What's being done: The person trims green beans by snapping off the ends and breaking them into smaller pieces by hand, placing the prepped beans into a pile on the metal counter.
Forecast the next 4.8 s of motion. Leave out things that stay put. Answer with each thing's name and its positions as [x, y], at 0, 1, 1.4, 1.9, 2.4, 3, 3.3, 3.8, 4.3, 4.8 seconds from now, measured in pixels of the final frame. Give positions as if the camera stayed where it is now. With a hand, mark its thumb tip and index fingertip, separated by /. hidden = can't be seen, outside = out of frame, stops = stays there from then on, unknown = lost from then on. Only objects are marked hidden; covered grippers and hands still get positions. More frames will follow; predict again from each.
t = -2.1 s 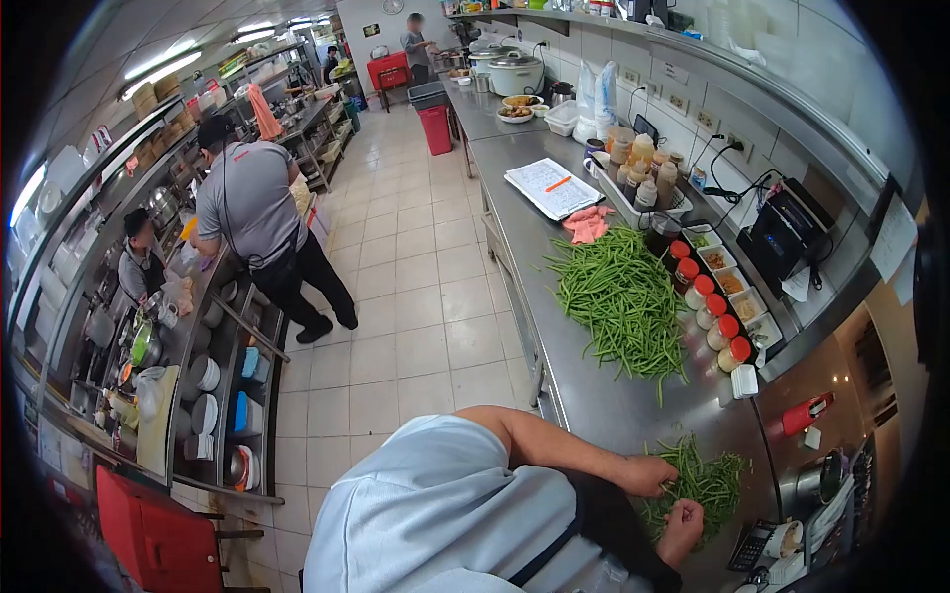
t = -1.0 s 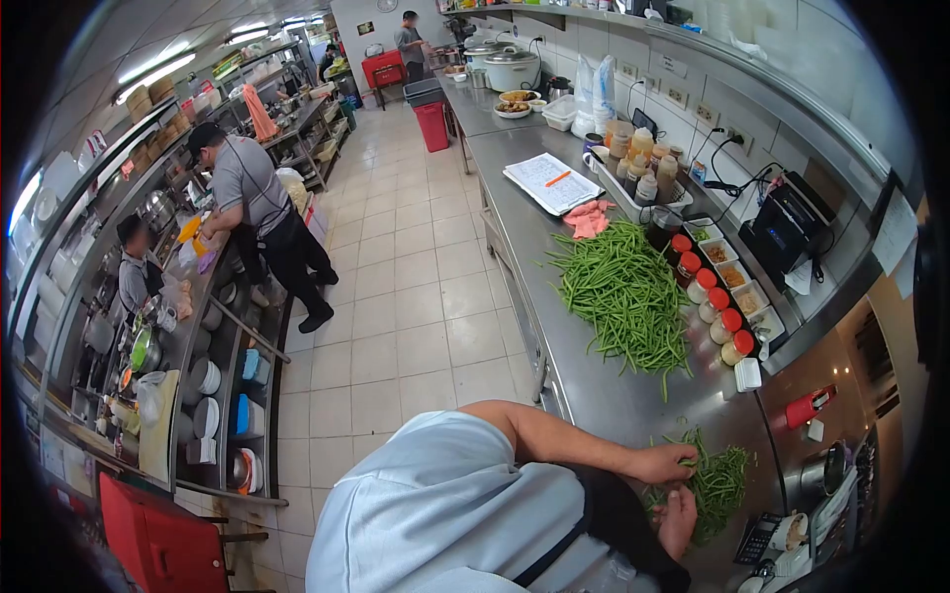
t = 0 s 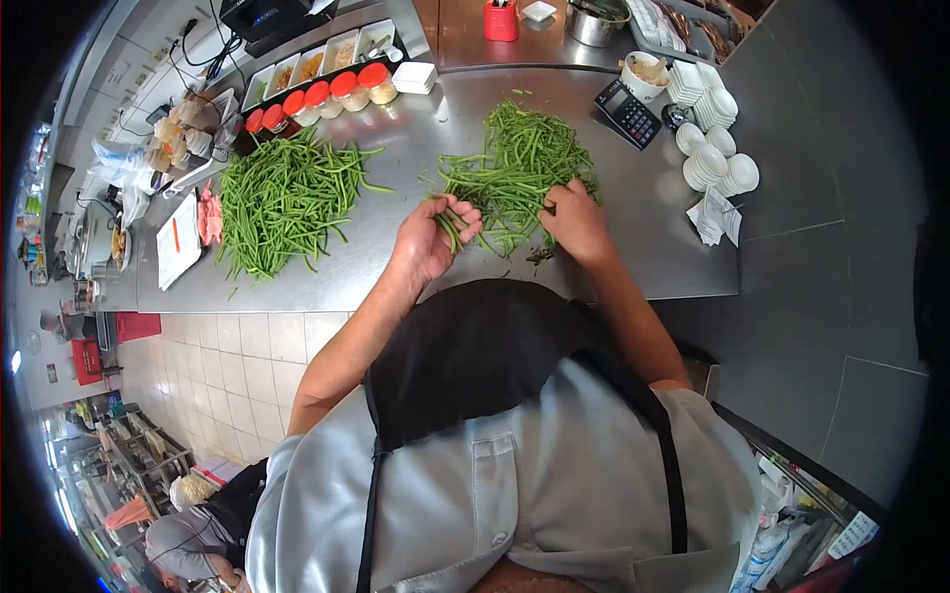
handful of green beans: [450, 227] [499, 217] [471, 192] [485, 203] [477, 195] [510, 218] [501, 212] [460, 189] [463, 219] [489, 209]
left hand: [444, 198]/[453, 197] [510, 220]/[505, 211] [487, 184]/[491, 185] [497, 200]/[502, 204] [490, 199]/[494, 197] [514, 222]/[518, 209] [513, 218]/[514, 207] [474, 179]/[479, 177] [455, 191]/[462, 194] [505, 213]/[506, 201]
right hand: [549, 211]/[553, 206] [537, 216]/[539, 212] [529, 213]/[527, 208] [550, 189]/[547, 196] [551, 188]/[552, 188] [540, 226]/[539, 222] [531, 214]/[524, 218] [520, 208]/[518, 202] [534, 199]/[536, 196] [525, 214]/[526, 209]

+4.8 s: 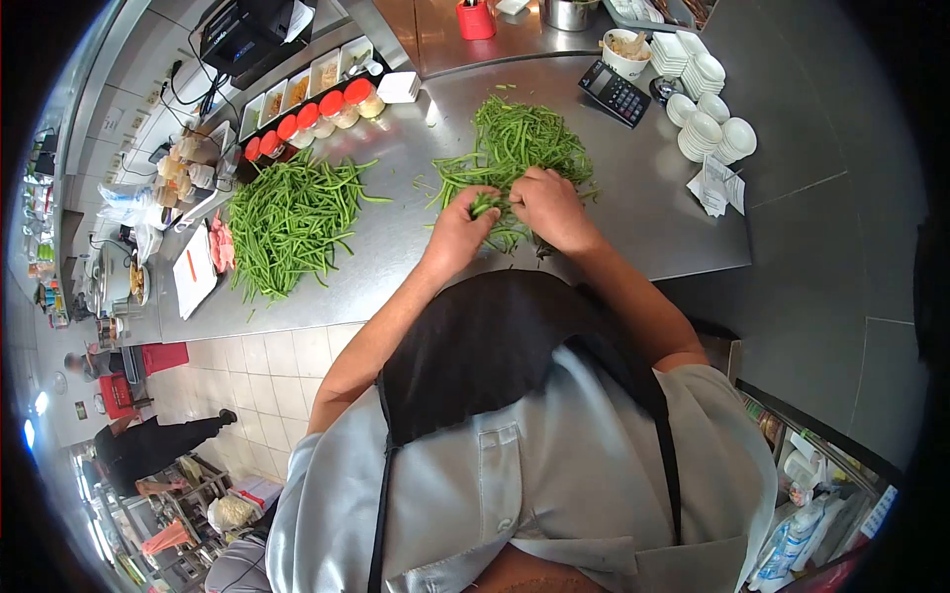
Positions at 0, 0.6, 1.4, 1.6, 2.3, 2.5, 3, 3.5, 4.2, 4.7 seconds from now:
handful of green beans: [481, 206] [485, 210] [466, 198] [475, 220] [455, 200] [454, 183] [459, 195] [467, 199] [442, 195] [443, 198]
left hand: [497, 207]/[497, 196] [492, 212]/[488, 204] [478, 194]/[484, 195] [482, 205]/[490, 208] [472, 194]/[472, 204] [461, 190]/[462, 178] [458, 205]/[458, 186] [470, 208]/[465, 195] [458, 184]/[463, 181] [459, 197]/[468, 197]
right hand: [519, 206]/[519, 201] [518, 206]/[519, 204] [513, 212]/[515, 210] [524, 194]/[530, 195] [520, 181]/[521, 177] [496, 183]/[492, 175] [511, 176]/[510, 172] [493, 191]/[498, 190] [499, 203]/[497, 201] [499, 192]/[498, 195]

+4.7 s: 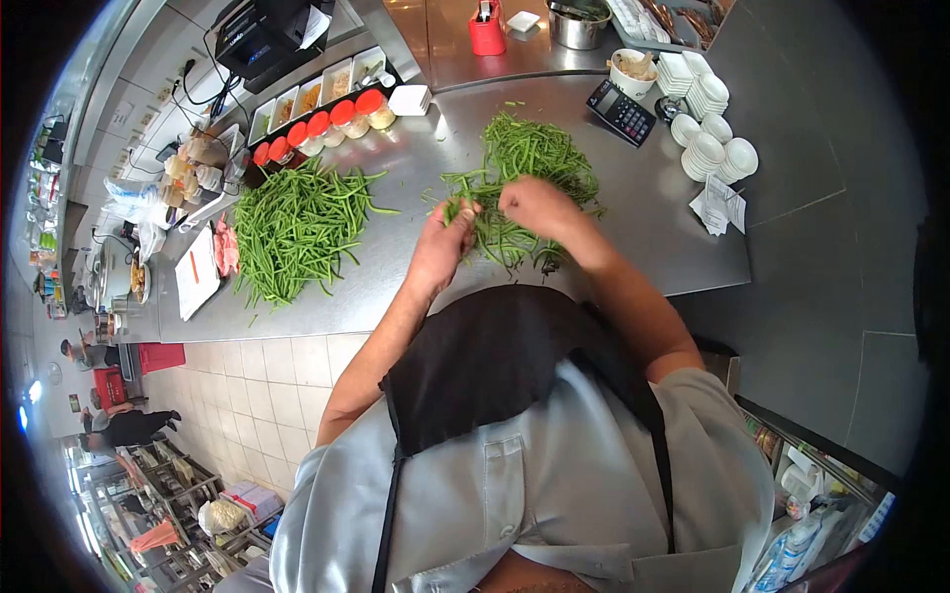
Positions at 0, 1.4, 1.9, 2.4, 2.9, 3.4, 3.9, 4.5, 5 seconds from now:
handful of green beans: [453, 212] [475, 215] [456, 209] [452, 217] [439, 236] [448, 198] [472, 208] [436, 210] [385, 210]
left hand: [468, 212]/[477, 212] [492, 217]/[493, 216] [472, 196]/[478, 197] [464, 204]/[471, 199] [434, 211]/[443, 210] [462, 194]/[459, 191] [474, 210]/[470, 206] [449, 198]/[458, 199] [406, 201]/[412, 205]
right hand: [507, 208]/[505, 211] [507, 192]/[507, 191] [494, 222]/[494, 221] [502, 205]/[497, 210] [493, 171]/[493, 161] [487, 180]/[490, 172] [493, 208]/[498, 204] [485, 215]/[486, 215] [490, 157]/[485, 151]

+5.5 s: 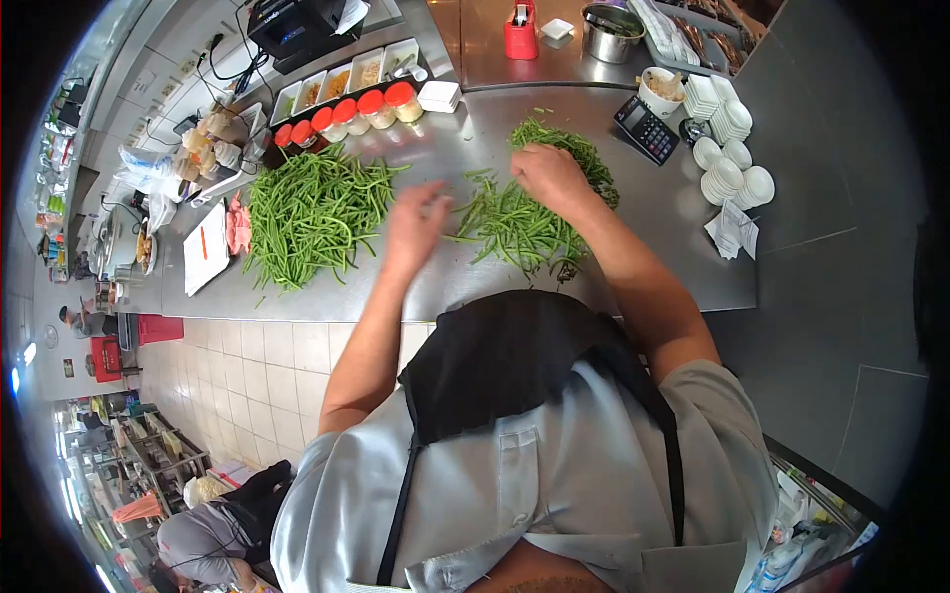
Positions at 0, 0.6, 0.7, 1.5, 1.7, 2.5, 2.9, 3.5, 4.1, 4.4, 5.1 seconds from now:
single green bean: hidden [533, 210] [534, 213] [525, 218] [524, 223] [503, 243] hidden hidden hidden hidden hidden
left hand: [447, 203]/[440, 185] [530, 219]/[521, 214] [526, 221]/[518, 216] [506, 196]/[510, 204] [508, 200]/[510, 208] [475, 219]/[489, 222] [364, 198]/[377, 192] [495, 252]/[459, 206] [517, 282]/[517, 215] [537, 247]/[541, 175] [504, 247]/[511, 237]
right hand: [522, 176]/[521, 174] [546, 213]/[548, 210] [547, 216]/[550, 212] [548, 228]/[541, 227] [545, 231]/[540, 235] [518, 250]/[519, 254] [494, 285]/[503, 288] [556, 179]/[564, 174] [584, 291]/[584, 292] [566, 228]/[568, 232] [542, 257]/[553, 257]

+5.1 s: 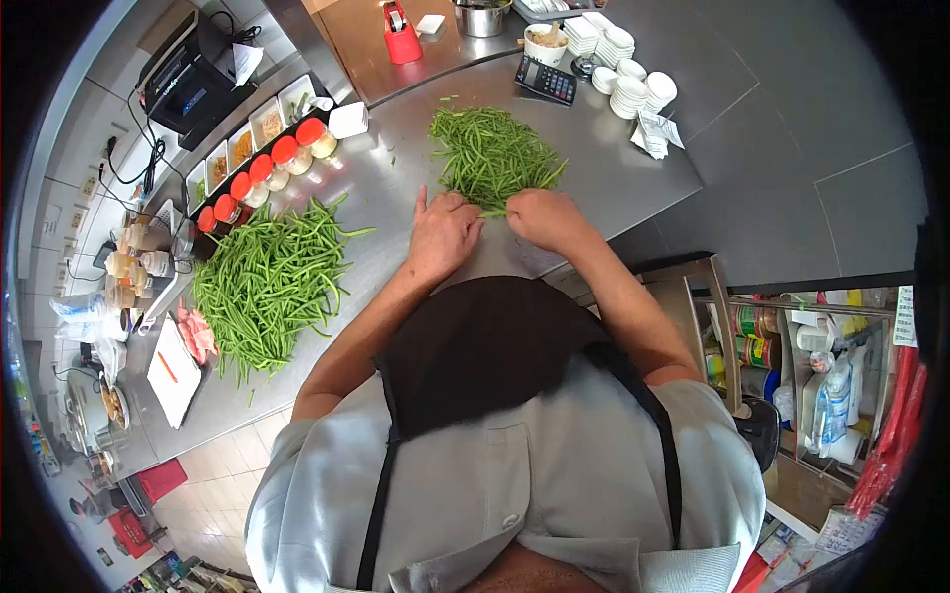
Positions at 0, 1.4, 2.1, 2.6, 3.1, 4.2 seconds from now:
single green bean: [493, 215] [470, 220] [457, 206] [487, 219] [463, 201] hidden
left hand: [476, 224]/[477, 213] [458, 214]/[465, 213] [461, 206]/[466, 203] [481, 225]/[475, 226] [448, 192]/[456, 194] [304, 241]/[291, 227]
right hand: [513, 219]/[521, 216] [502, 212]/[498, 223] [509, 149]/[511, 146] [509, 215]/[512, 209] [497, 199]/[493, 195] [518, 234]/[519, 232]

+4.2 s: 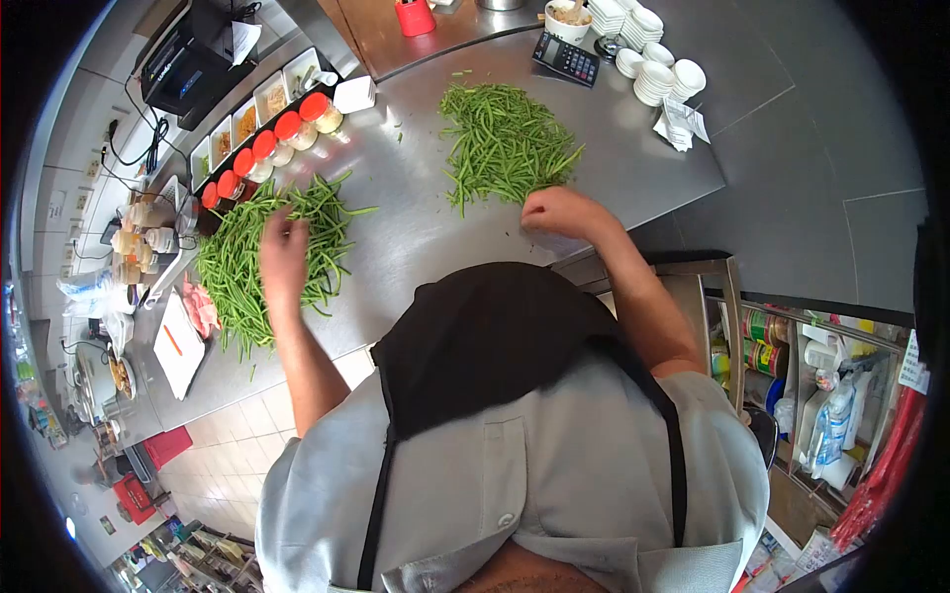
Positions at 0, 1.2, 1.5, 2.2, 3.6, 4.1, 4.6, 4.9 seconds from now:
small heap of green beans and trimmings: [506, 142] [500, 119] [493, 126] [501, 130] stops
single green bean: hidden hidden hidden hidden [504, 182] [473, 190] [499, 177] [498, 184]
left hand: [303, 222]/[290, 207] [488, 167]/[483, 135] [482, 138]/[485, 124] [469, 207]/[465, 178] [497, 175]/[510, 177] [475, 176]/[482, 173] [502, 181]/[496, 181] [505, 183]/[498, 182]
right hand: [527, 221]/[527, 219] [515, 167]/[516, 135] [509, 128]/[512, 114] [541, 163]/[543, 158] [520, 189]/[518, 196] [502, 122]/[510, 118] [519, 164]/[517, 163] [516, 170]/[518, 173]

